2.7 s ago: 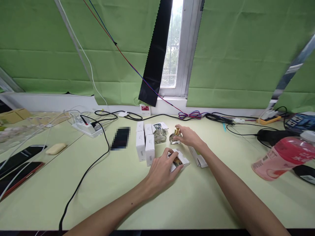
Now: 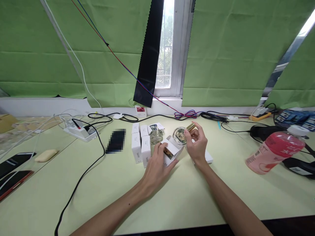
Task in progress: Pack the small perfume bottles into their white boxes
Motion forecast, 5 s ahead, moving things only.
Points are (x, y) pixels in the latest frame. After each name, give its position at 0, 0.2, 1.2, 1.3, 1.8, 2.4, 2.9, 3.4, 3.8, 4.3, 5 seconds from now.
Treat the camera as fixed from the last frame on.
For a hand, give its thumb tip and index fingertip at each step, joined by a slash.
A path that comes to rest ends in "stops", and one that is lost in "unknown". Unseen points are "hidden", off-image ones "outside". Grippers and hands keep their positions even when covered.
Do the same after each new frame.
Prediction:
round glass perfume bottle with gold cap: (183, 134) (182, 135) (179, 138) (179, 138) (178, 138) stops
right hand: (186, 130)/(191, 122) (185, 131)/(189, 123) (181, 134)/(184, 126) (181, 134)/(184, 126) (181, 135)/(184, 126) (179, 136)/(182, 128) (179, 136)/(181, 128) (179, 136)/(182, 128) (179, 136)/(181, 129) stops

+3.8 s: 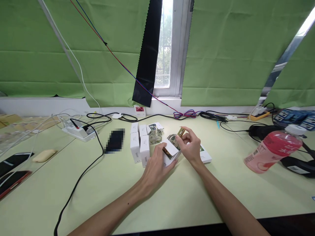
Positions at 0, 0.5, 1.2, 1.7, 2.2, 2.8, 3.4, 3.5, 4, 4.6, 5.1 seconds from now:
right hand: (177, 136)/(180, 128) (177, 136)/(180, 128) (176, 136)/(178, 129) (175, 136)/(177, 129) (175, 137)/(177, 130) (174, 138)/(176, 130) (173, 139)/(175, 132) (173, 138)/(175, 132) (172, 138)/(175, 132) (174, 136)/(175, 138) (173, 138)/(172, 140)

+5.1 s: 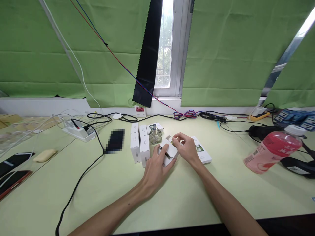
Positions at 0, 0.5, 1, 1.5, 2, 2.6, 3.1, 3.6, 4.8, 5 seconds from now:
left hand: (173, 157)/(170, 147) (173, 158)/(169, 146) (173, 158)/(169, 147) (173, 158)/(169, 146) (173, 158)/(169, 146) (173, 158)/(168, 146) (175, 160)/(165, 144) (176, 160)/(164, 142) (172, 159)/(173, 153) (171, 160)/(175, 158)
right hand: (173, 138)/(172, 141) (173, 139)/(172, 142) (172, 140)/(171, 143) (172, 138)/(171, 144) (172, 136)/(172, 148) (176, 133)/(171, 142) (186, 131)/(177, 134) (184, 131)/(177, 133) (174, 134)/(167, 134) (173, 135)/(167, 135)

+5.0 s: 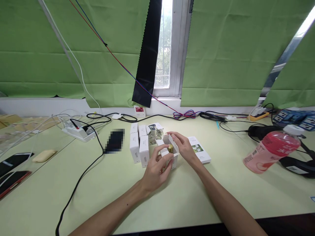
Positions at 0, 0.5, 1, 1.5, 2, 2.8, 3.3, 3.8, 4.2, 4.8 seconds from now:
right hand: (172, 135)/(166, 135) (171, 137)/(166, 135) (170, 138)/(166, 135) (172, 139)/(172, 136) (172, 139)/(173, 136) (171, 139)/(172, 135) (168, 143)/(170, 133) (168, 144)/(169, 134) stops

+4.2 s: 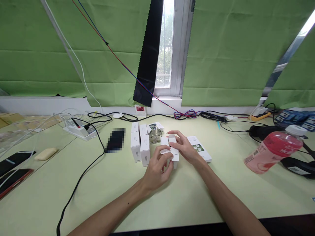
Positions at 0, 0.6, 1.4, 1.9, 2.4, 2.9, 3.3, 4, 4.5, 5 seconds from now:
left hand: (169, 160)/(173, 159) (170, 159)/(174, 157) (172, 159)/(174, 153) stops

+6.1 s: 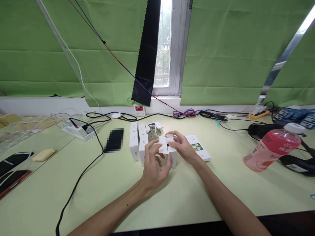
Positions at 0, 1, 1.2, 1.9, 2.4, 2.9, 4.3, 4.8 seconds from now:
left hand: (169, 156)/(164, 145) (169, 154)/(161, 141) (169, 153)/(159, 139) (170, 150)/(161, 139) (166, 149)/(165, 140) (164, 150)/(169, 143) stops
right hand: (168, 143)/(168, 136) (171, 135)/(168, 137) (169, 139)/(168, 137) (168, 140)/(168, 137) (170, 141)/(170, 136) (171, 141)/(169, 137) (175, 132)/(172, 134) (176, 133)/(171, 135)

